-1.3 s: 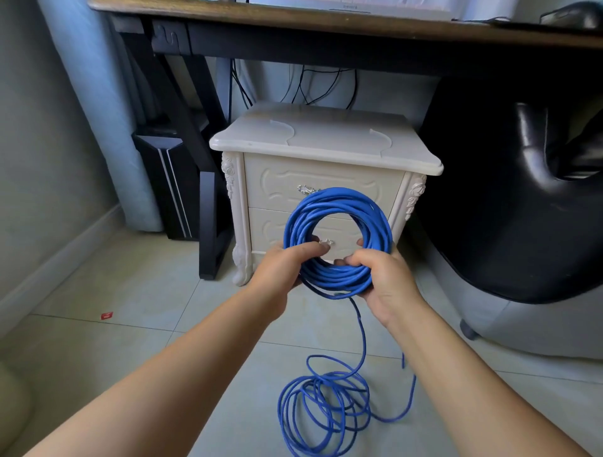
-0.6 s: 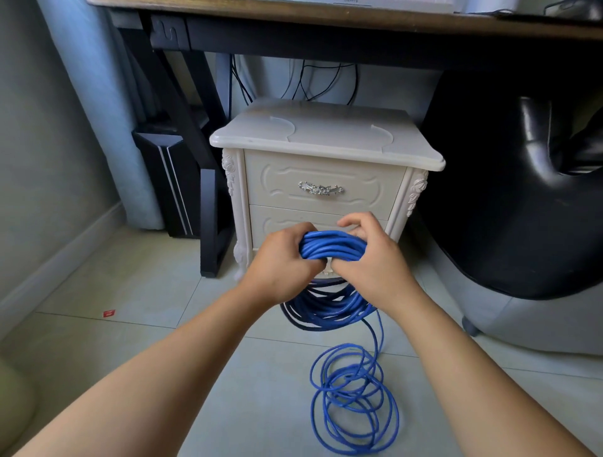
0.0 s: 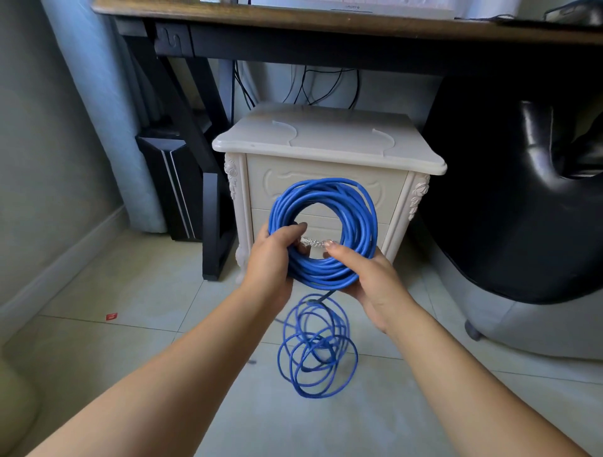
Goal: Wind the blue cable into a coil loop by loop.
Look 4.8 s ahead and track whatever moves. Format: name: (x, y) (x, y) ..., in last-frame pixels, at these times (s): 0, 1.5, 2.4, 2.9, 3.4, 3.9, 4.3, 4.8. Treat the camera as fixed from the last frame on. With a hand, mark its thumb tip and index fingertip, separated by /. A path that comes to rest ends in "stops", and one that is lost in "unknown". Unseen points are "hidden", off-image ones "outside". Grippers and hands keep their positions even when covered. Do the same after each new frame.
blue cable: (323, 234) (317, 234) (344, 259) (337, 285) (325, 244) (377, 236) (385, 231) (396, 226)
left hand: (307, 231)/(300, 227) (296, 231)/(293, 218) (340, 261)/(321, 211) (324, 269)/(321, 253) (298, 233)/(294, 227) (362, 270)/(325, 236) (381, 293)/(346, 276) (343, 269)/(333, 275)
right hand: (327, 250)/(336, 241) (325, 253)/(337, 240) (363, 258)/(357, 233) (333, 274)/(335, 240) (335, 247)/(343, 235) (382, 243)/(387, 242) (388, 238)/(390, 235) (399, 235)/(402, 231)

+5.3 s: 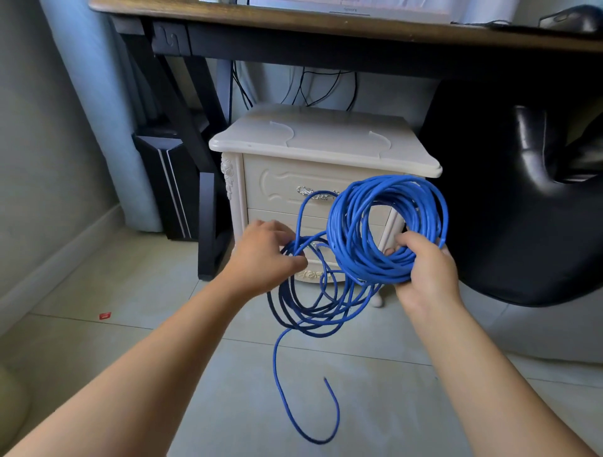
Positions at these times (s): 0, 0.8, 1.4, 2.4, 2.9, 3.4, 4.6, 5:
blue cable: (384, 231) (364, 255) (371, 264) (314, 271) (326, 276) (292, 237) (334, 259) (330, 297)
left hand: (301, 258)/(299, 257) (308, 241)/(328, 222) (335, 228)/(347, 223) (307, 250)/(303, 253) (310, 262)/(313, 254) (270, 229)/(263, 217) (322, 246)/(314, 229) (325, 281)/(334, 259)
right hand: (396, 238)/(409, 232) (391, 250)/(394, 221) (395, 256)/(395, 230) (304, 256)/(333, 250) (355, 245)/(352, 250) (390, 245)/(386, 252) (352, 269)/(350, 249) (333, 286)/(326, 247)

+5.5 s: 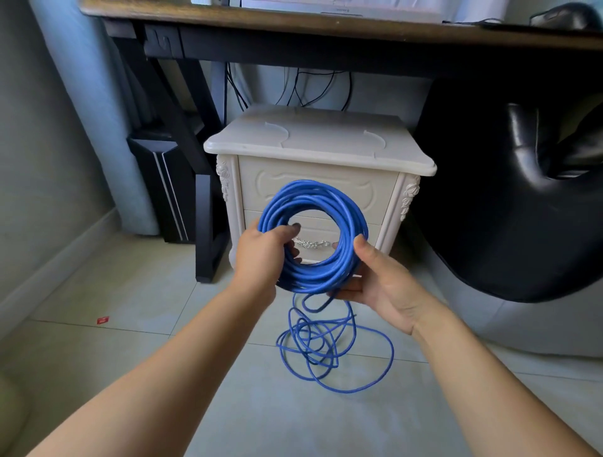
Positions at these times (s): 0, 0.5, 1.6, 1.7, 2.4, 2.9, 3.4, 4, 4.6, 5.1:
blue cable: (313, 236) (337, 255) (311, 243) (315, 244) (323, 294) (312, 245) (325, 244) (327, 290) (317, 226) (304, 235)
left hand: (296, 231)/(291, 230) (331, 256)/(313, 219) (288, 244)/(286, 235) (294, 247)/(293, 242) (310, 279)/(321, 251) (292, 243)/(289, 225) (311, 245)/(309, 240) (316, 283)/(329, 244) (295, 218)/(287, 207) (288, 245)/(286, 244)
right hand: (339, 244)/(328, 253) (357, 264)/(359, 245) (320, 262)/(326, 250) (315, 265)/(326, 250) (325, 291)/(326, 254) (364, 230)/(328, 248) (338, 251)/(343, 240) (335, 286)/(324, 249) (368, 204)/(333, 232) (312, 255)/(325, 225)

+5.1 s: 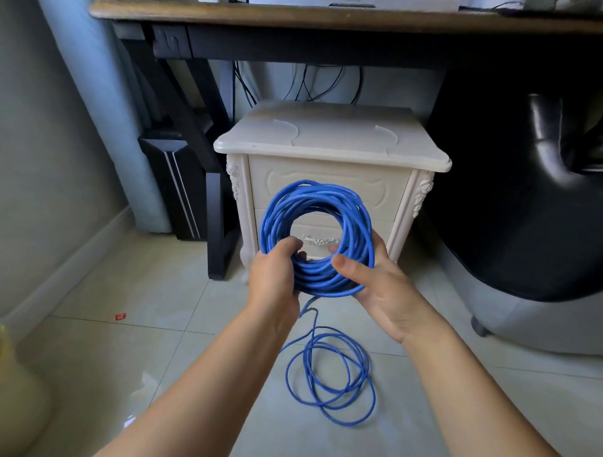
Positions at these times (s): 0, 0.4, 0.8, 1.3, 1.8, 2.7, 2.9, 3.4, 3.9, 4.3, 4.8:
blue cable: (317, 238) (348, 244) (342, 284) (324, 254) (327, 249) (331, 279) (324, 256) (336, 250) (342, 285) (335, 273) (326, 251)
left hand: (300, 248)/(298, 247) (341, 259)/(328, 250) (336, 279)/(344, 236) (305, 244)/(300, 232) (310, 252)/(310, 252) (318, 258)/(314, 243) (306, 241)/(300, 231) (323, 251)/(318, 251) (333, 281)/(341, 230) (314, 259)/(315, 240) (309, 253)/(302, 237)
right hand: (325, 261)/(337, 227) (368, 259)/(367, 235) (352, 282)/(336, 246) (358, 241)/(338, 238) (335, 259)/(343, 246) (328, 268)/(344, 217) (331, 258)/(350, 220) (345, 268)/(361, 236) (353, 284)/(341, 241) (336, 265)/(346, 238) (332, 274)/(338, 256)

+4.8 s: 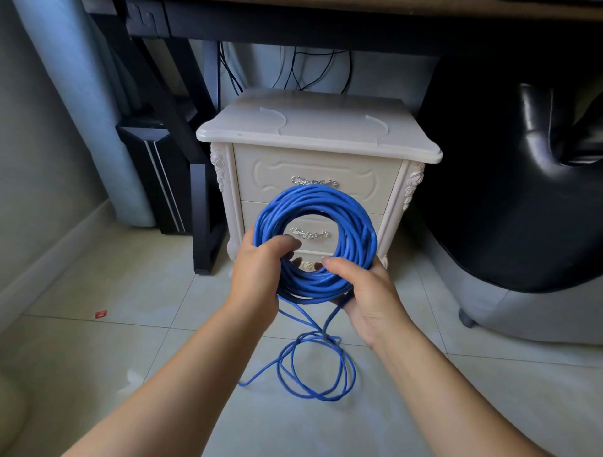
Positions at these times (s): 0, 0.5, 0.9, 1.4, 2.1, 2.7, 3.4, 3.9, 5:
blue cable: (315, 244) (331, 272) (329, 278) (314, 237) (339, 242) (323, 277) (333, 244) (331, 288) (317, 242)
left hand: (297, 245)/(289, 229) (322, 274)/(318, 200) (314, 273)/(318, 243) (290, 239)/(283, 227) (326, 247)/(298, 198) (308, 267)/(303, 247) (329, 248)/(315, 243) (330, 292)/(333, 227) (292, 244)/(288, 237)
right hand: (320, 267)/(327, 249) (341, 275)/(341, 246) (331, 268)/(336, 223) (347, 242)/(338, 218) (359, 261)/(361, 233) (326, 266)/(338, 216) (345, 265)/(357, 242) (345, 286)/(327, 240) (328, 246)/(340, 230)

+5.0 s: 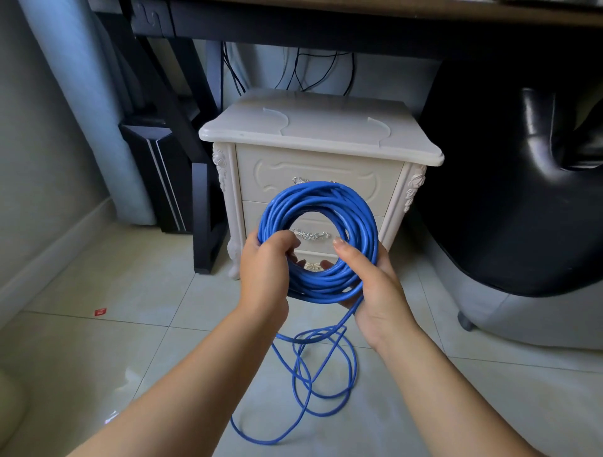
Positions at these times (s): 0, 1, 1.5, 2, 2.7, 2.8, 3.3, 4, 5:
blue cable: (318, 242) (331, 277) (325, 246) (329, 246) (333, 288) (334, 285) (318, 243) (346, 247) (320, 247)
left hand: (294, 245)/(290, 237) (320, 263)/(318, 241) (310, 239)/(303, 220) (313, 241)/(302, 229) (319, 282)/(326, 248) (318, 276)/(321, 255) (298, 249)/(291, 239) (338, 257)/(311, 210) (293, 240)/(289, 229)
right hand: (329, 247)/(342, 231) (336, 268)/(340, 215) (336, 241)/(367, 209) (335, 261)/(348, 239) (345, 284)/(326, 236) (340, 278)/(328, 223) (329, 248)/(350, 220) (365, 258)/(372, 230) (334, 243)/(342, 220)

